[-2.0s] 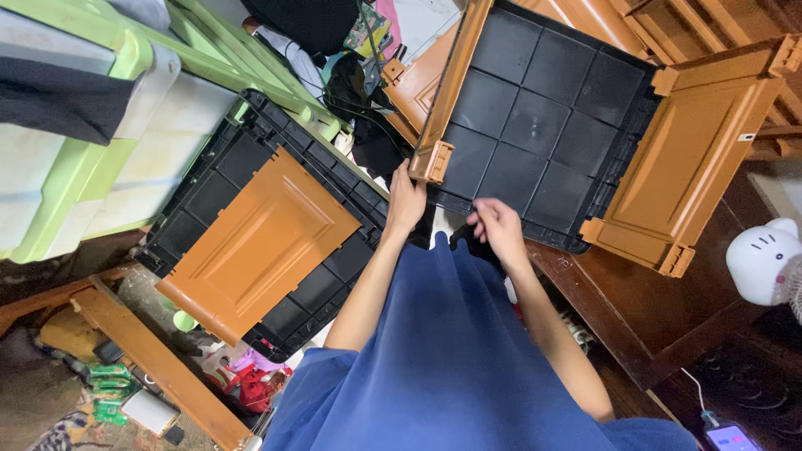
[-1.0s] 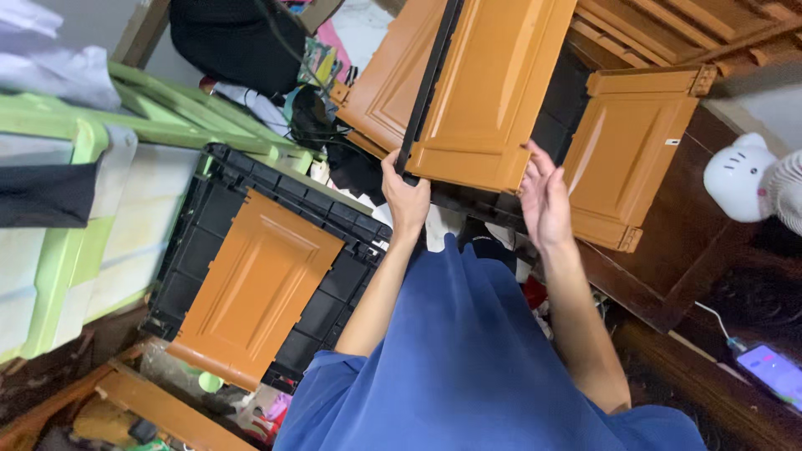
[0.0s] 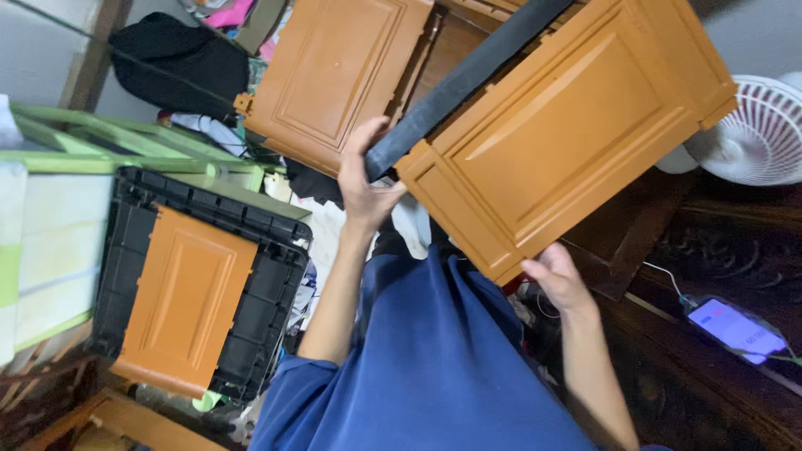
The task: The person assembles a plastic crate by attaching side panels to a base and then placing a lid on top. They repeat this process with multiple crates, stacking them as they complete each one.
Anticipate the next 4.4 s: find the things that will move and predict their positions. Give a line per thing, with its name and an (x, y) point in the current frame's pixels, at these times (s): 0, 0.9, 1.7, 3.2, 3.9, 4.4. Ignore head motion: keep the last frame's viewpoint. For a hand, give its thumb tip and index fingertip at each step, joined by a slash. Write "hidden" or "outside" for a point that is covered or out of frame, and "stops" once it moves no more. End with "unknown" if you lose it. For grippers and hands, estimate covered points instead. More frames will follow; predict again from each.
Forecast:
black crate base with two orange side panels: (551, 132) (583, 140) (581, 146) (496, 138) (527, 146) (508, 153)
left hand: (422, 164)/(380, 123) (437, 176)/(403, 128) (419, 186)/(416, 170) (358, 190)/(359, 190) (388, 152)/(376, 138) (540, 165)/(553, 107)
right hand: (525, 264)/(513, 231) (548, 241)/(521, 217) (587, 233)/(553, 214) (670, 239)/(639, 218) (623, 263)/(615, 234) (583, 275)/(545, 286)

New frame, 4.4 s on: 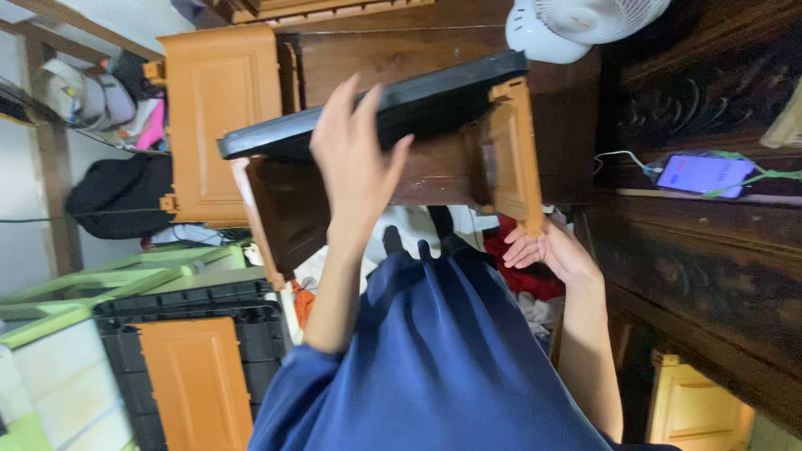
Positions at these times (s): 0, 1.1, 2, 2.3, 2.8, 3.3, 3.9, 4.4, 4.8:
left hand: (404, 146)/(371, 96) (504, 99)/(474, 62) (509, 98)/(483, 75) (508, 113)/(482, 74) (517, 109)/(485, 77) (513, 108)/(481, 76) (507, 109)/(485, 74) (505, 113)/(484, 80) (498, 104)/(485, 78)
right hand: (535, 213)/(510, 239) (520, 101)/(533, 47) (532, 119)/(547, 91) (530, 112)/(546, 106) (530, 110)/(548, 103) (525, 110)/(543, 108) (528, 109)/(548, 52) (519, 114)/(542, 59) (517, 115)/(553, 49)

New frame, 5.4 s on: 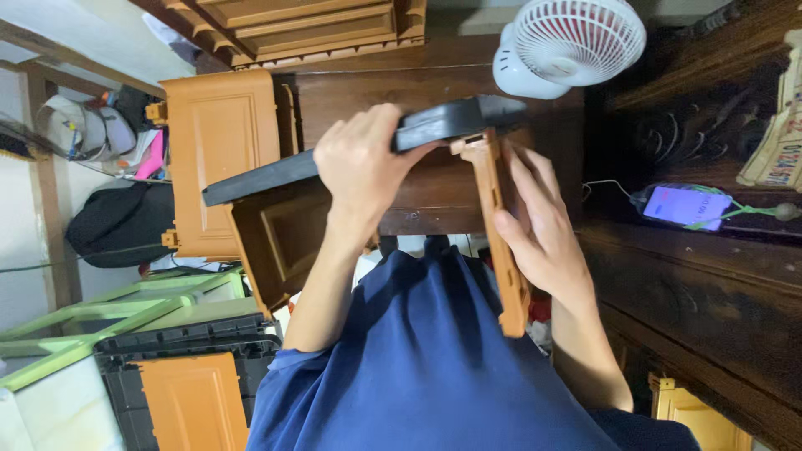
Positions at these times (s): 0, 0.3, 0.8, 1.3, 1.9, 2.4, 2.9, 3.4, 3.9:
black crate base with two orange side panels: (382, 182) (418, 210) (378, 247) (367, 266) (410, 250) (410, 250) (410, 247) (413, 243) (417, 237)
left hand: (433, 141)/(398, 124) (359, 153)/(328, 131) (264, 215)/(234, 192) (269, 238)/(230, 211) (306, 217)/(284, 186) (307, 217)/(284, 190) (308, 216)/(277, 182) (312, 250)/(324, 234) (321, 244)/(335, 234)
right hand: (491, 213)/(503, 145) (423, 224)/(434, 166) (371, 230)/(385, 153) (371, 248)/(384, 173) (380, 236)/(401, 168) (380, 233)/(393, 170) (383, 232)/(395, 168) (357, 204)/(372, 165) (318, 200)/(320, 178)

